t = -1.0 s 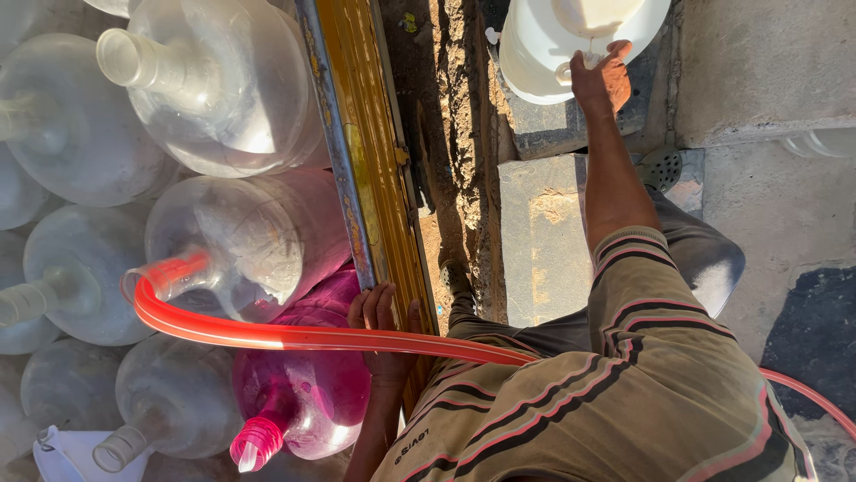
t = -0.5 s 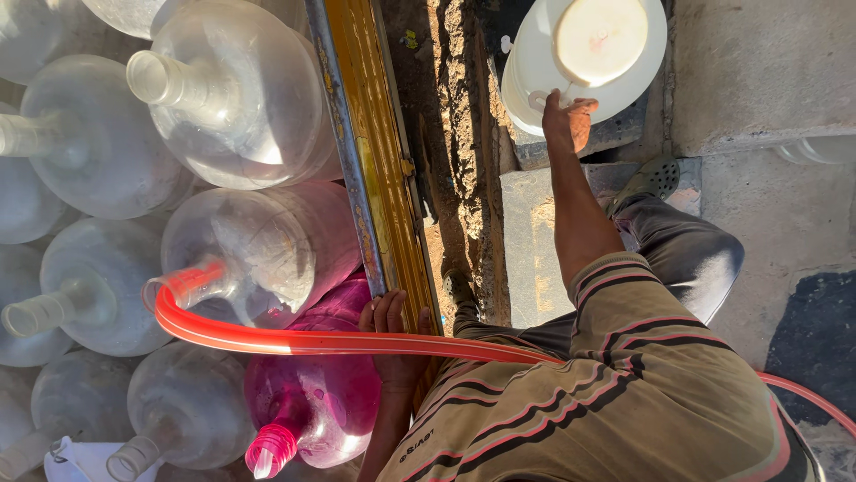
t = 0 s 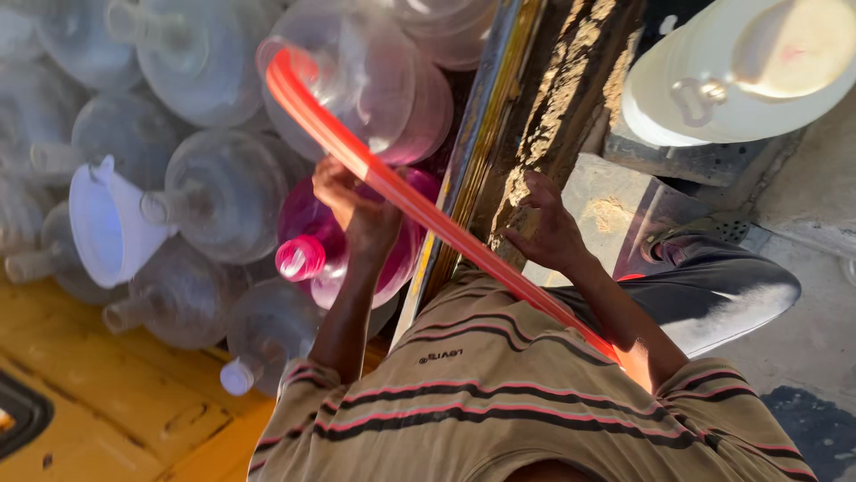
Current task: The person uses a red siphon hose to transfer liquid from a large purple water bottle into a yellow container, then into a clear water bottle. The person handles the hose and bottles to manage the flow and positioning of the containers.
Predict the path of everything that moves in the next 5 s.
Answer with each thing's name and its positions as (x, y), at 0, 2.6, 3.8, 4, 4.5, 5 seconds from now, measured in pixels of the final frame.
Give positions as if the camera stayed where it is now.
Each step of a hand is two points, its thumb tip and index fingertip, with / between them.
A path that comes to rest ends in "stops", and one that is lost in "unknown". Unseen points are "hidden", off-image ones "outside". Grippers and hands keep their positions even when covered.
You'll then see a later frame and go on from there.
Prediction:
red hose with white stripes: (421, 212) (597, 259) (567, 261) (566, 266) (565, 270) (562, 272)
left hand: (401, 172)/(334, 159) (538, 131)/(514, 123) (558, 165)/(566, 154) (554, 170)/(564, 155) (555, 167)/(556, 157) (558, 163)/(561, 154)
right hand: (506, 225)/(530, 181) (562, 189)/(581, 169) (558, 226)/(578, 171) (547, 225)/(569, 178) (545, 226)/(565, 177) (543, 213)/(554, 183)

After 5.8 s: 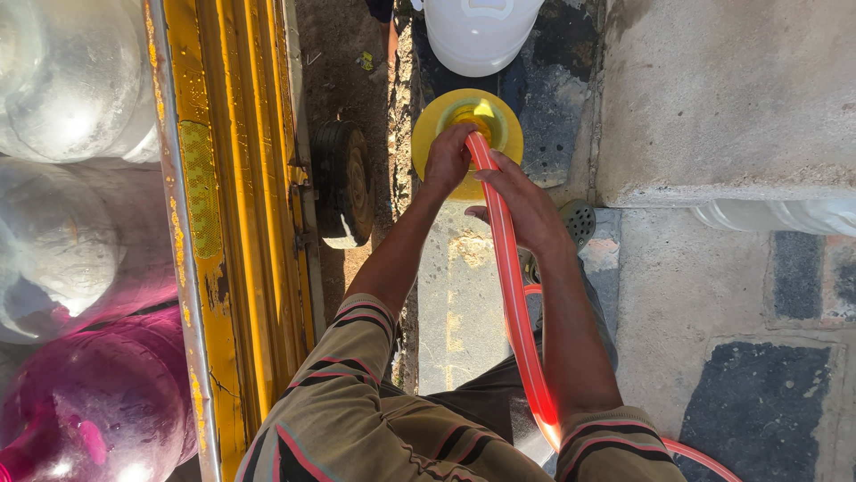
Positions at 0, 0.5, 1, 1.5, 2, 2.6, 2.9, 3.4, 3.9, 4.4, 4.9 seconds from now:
red hose with white stripes: (511, 274) (526, 269) (551, 233) (505, 246) (501, 261) (503, 273) (498, 278) (499, 281) (501, 280) (496, 284) (494, 286)
left hand: (467, 144)/(473, 125) (473, 137)/(479, 116) (485, 103)/(493, 80) (472, 112)/(483, 90) (465, 129)/(468, 99) (465, 146)/(466, 127) (463, 149)/(464, 131) (461, 152)/(465, 134) (461, 154)/(464, 135) (456, 156)/(460, 136) (452, 157)/(456, 137)
right hand: (476, 202)/(476, 175) (472, 209)/(495, 157) (501, 179)/(529, 129) (465, 180)/(496, 139) (459, 158)/(473, 129) (459, 195)/(475, 154) (458, 211)/(473, 160) (466, 192)/(476, 156) (465, 192)/(475, 155) (456, 217)/(467, 166) (454, 218)/(466, 167)

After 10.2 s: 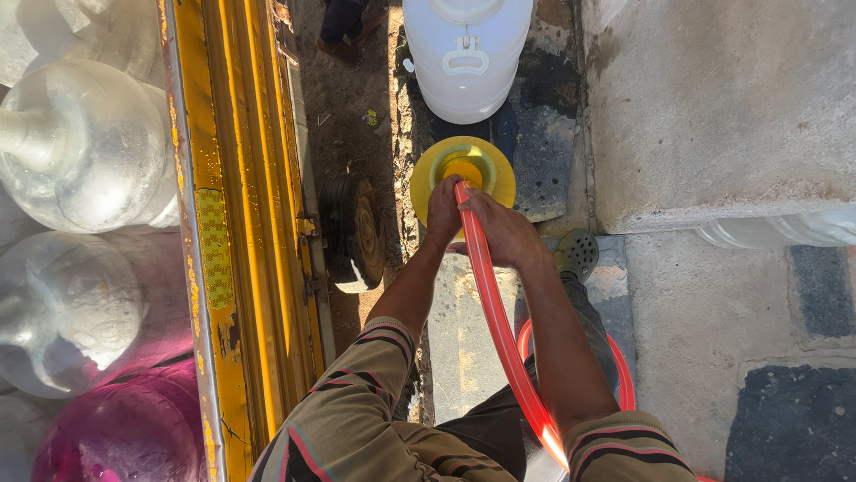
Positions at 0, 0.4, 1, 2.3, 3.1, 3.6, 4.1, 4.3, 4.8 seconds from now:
red hose with white stripes: (494, 311) (495, 309) (498, 304) (498, 308) (499, 305) (503, 308) (496, 304) (496, 301) (506, 281)
left hand: (467, 199)/(459, 179) (465, 195)/(460, 180) (463, 196)/(459, 175) (464, 196)/(461, 178) (466, 193)/(463, 175) (453, 82)/(444, 51) (439, 1)/outside (426, 130)/(432, 119) (458, 171)/(460, 152)
right hand: (449, 257)/(464, 204) (449, 255)/(465, 205) (451, 253)/(466, 197) (450, 250)/(467, 198) (453, 246)/(468, 195) (459, 237)/(475, 184) (453, 227)/(468, 179) stops

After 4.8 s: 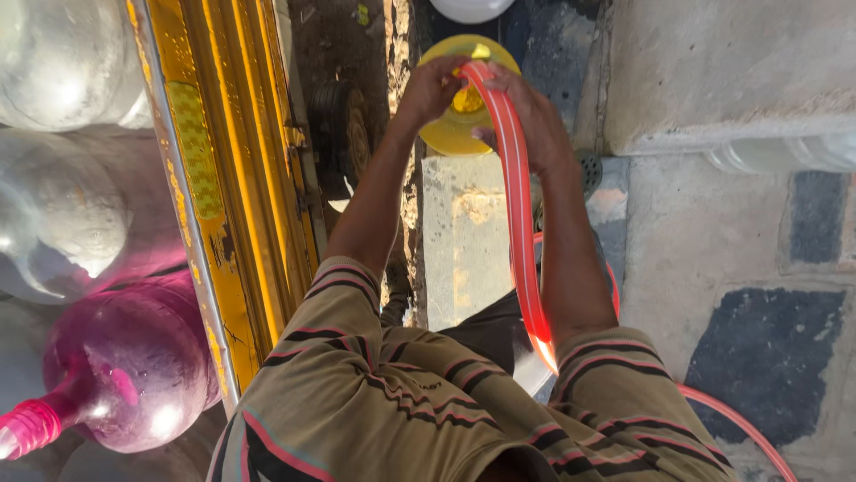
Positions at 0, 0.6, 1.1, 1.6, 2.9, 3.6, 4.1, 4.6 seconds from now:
red hose with white stripes: (520, 208) (512, 200) (508, 208) (510, 201) (508, 221) (502, 223) (499, 225) (512, 219)
left hand: (466, 86)/(468, 63) (473, 72)/(478, 49) (472, 78)/(474, 51) (397, 335)/(389, 326) (466, 103)/(464, 79) (466, 98)/(463, 82) (463, 100)/(459, 84) (457, 102)/(456, 87)
right hand: (470, 142)/(490, 82) (461, 140)/(490, 72) (478, 102)/(487, 65) (477, 89)/(487, 55) (465, 127)/(467, 81) (494, 139)/(498, 136) (454, 153)/(457, 107) (466, 113)/(481, 91)

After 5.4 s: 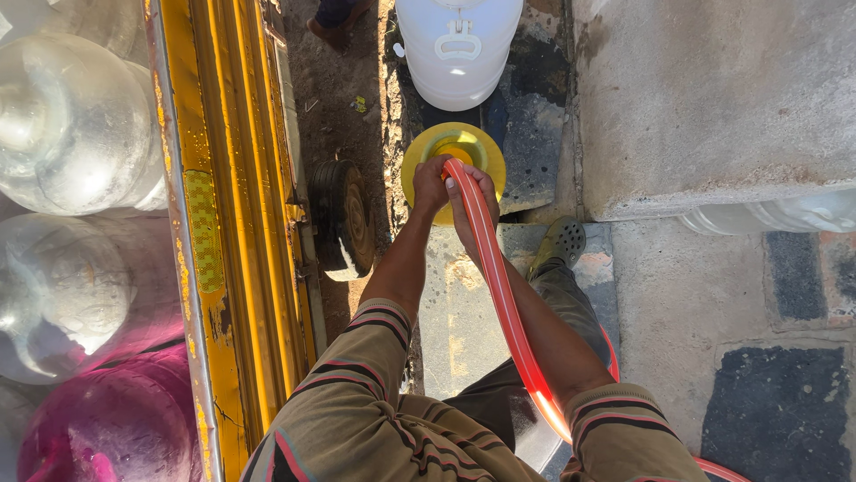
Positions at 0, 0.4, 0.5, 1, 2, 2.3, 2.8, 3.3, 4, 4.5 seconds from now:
red hose with white stripes: (500, 288) (505, 284) (506, 279) (545, 246) (526, 254) (523, 253) (524, 258) (522, 234) (527, 233) (523, 240)
left hand: (452, 174)/(454, 162) (458, 172)/(459, 156) (457, 167)/(457, 146) (476, 131)/(477, 112) (480, 132)/(480, 106) (477, 138)/(472, 106) (423, 68)/(441, 18) unknown
right hand: (452, 184)/(463, 168) (456, 184)/(469, 166) (456, 179)/(469, 160) (491, 160)/(504, 133) (485, 153)/(497, 129) (490, 151)/(501, 129) (495, 151)/(505, 130) (490, 145)/(499, 123) (487, 142)/(495, 121) (483, 139)/(492, 121)

